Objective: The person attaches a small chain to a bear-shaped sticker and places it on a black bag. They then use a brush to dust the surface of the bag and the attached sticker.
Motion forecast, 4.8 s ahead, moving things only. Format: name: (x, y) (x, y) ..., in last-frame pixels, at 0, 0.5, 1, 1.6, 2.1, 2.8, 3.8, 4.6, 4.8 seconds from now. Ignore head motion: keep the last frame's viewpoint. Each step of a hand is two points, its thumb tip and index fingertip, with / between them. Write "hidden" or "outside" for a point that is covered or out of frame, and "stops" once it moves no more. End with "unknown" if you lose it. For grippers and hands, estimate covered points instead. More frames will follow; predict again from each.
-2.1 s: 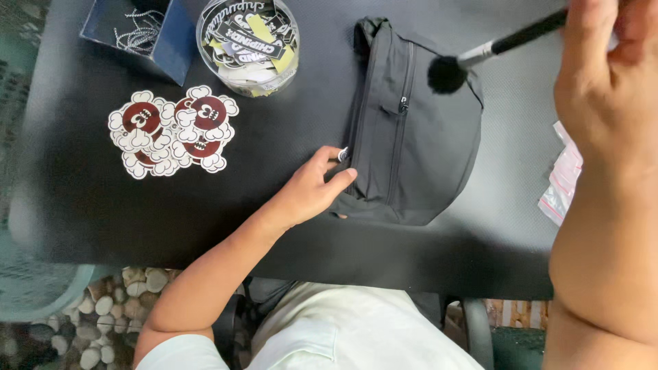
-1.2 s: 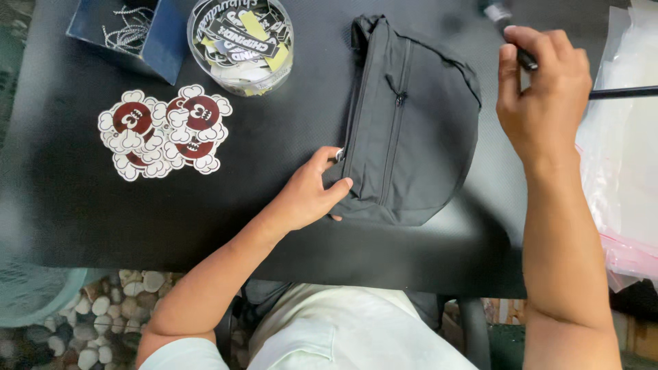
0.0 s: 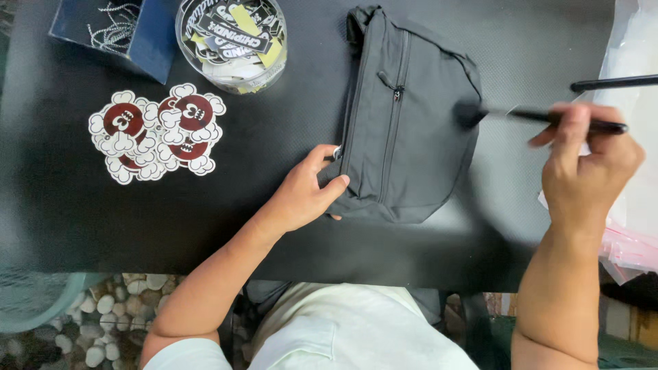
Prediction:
black zippered bag: (407, 121) (408, 123) (415, 128) (464, 160) (486, 136) (405, 132) stops
black makeup brush: (537, 117) (415, 135) (483, 153) (615, 142) (548, 94) (478, 44) (512, 62) (458, 79) (456, 123)
red and white bear-shaped tag with chain: hidden hidden hidden hidden (431, 41) (370, 66) (376, 71) stops
left hand: (347, 179)/(342, 152) (343, 178)/(339, 128) (337, 188)/(379, 159) (439, 203)/(463, 164) (419, 22)/(425, 9) (362, 48)/(338, 67) (362, 47)/(332, 62) stops
right hand: (582, 104)/(557, 110) (434, 157)/(421, 141) (432, 203)/(432, 196) (516, 211)/(565, 199) outside/(653, 137) (509, 61)/(498, 50) (540, 71)/(527, 68) (501, 79)/(482, 77) (493, 87)/(469, 110)

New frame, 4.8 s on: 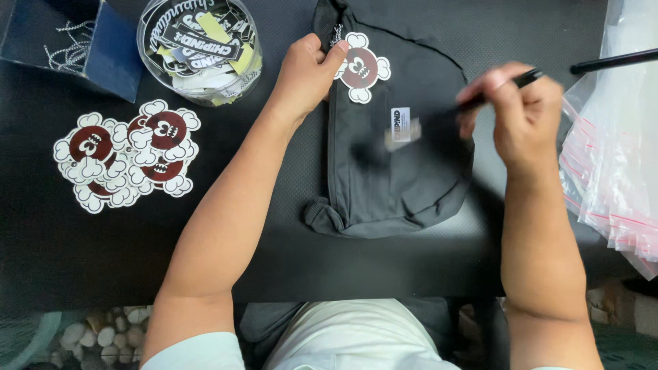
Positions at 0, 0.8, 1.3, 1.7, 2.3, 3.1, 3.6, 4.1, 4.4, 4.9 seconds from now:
black makeup brush: (450, 115) (537, 98) (476, 58) (444, 42) (438, 137) (439, 75) (454, 49) (477, 56) (511, 42) (489, 46)
red and white bear-shaped tag with chain: (359, 68) (361, 65) (361, 66) (363, 66) (361, 63) (357, 40) (347, 33) (349, 32) (346, 40) (346, 40)
left hand: (345, 43)/(314, 61) (343, 42)/(311, 61) (345, 42)/(311, 62) (347, 46)/(315, 63) (342, 39)/(318, 63) (350, 51)/(319, 64) (351, 52)/(348, 53) (350, 48)/(321, 71) (377, 78)/(344, 85) (372, 106)/(350, 120)
right hand: (487, 72)/(463, 100) (609, 32)/(548, 71) (531, 46)/(496, 52) (447, 69)/(438, 48) (484, 92)/(450, 114) (479, 70)/(455, 67) (480, 60)/(466, 52) (536, 45)/(504, 48) (554, 33)/(546, 36) (527, 41)/(512, 36)

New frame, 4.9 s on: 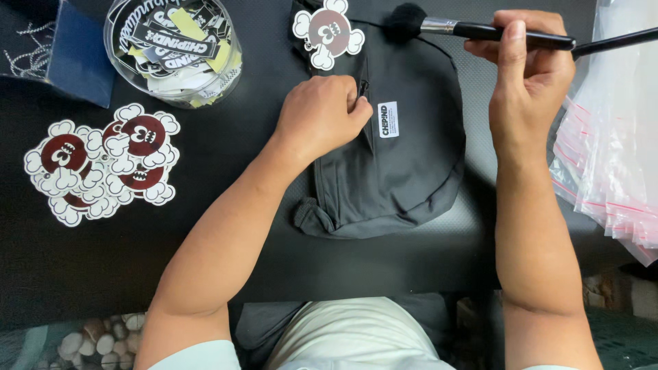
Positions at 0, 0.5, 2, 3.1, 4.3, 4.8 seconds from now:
black makeup brush: (479, 32) (454, 40) (509, 79) (458, 39) (440, 133) (530, 85)
red and white bear-shaped tag with chain: (328, 32) (328, 32) (328, 32) (331, 34) (336, 55) (338, 55)
left hand: (360, 100)/(338, 116) (356, 96)/(338, 116) (360, 75)/(333, 100) (317, 39)/(295, 13) (332, 52)/(316, 27) (334, 52)/(316, 29)
right hand: (519, 24)/(503, 20) (485, 37)/(469, 33) (565, 27)/(536, 59) (491, 44)/(478, 36) (457, 85)/(442, 118) (578, 9)/(551, 49)

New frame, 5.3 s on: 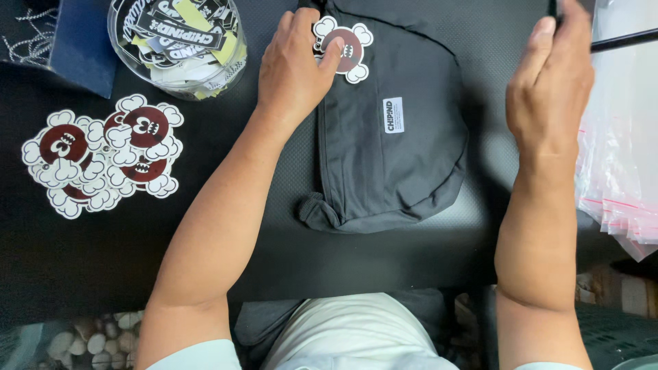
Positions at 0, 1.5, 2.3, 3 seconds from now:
black zippered bag: (390, 122) (401, 188) stops
black makeup brush: (555, 10) (532, 109) stops
red and white bear-shaped tag with chain: (342, 49) (367, 122) stops
clear zip plastic bag: (627, 121) (627, 121) outside outside
left hand: (337, 42)/(318, 31) (360, 51)/(324, 95) outside/(321, 49) (373, 33)/(352, 59)
right hand: (550, 24)/outside (556, 133)/(561, 132) outside outside

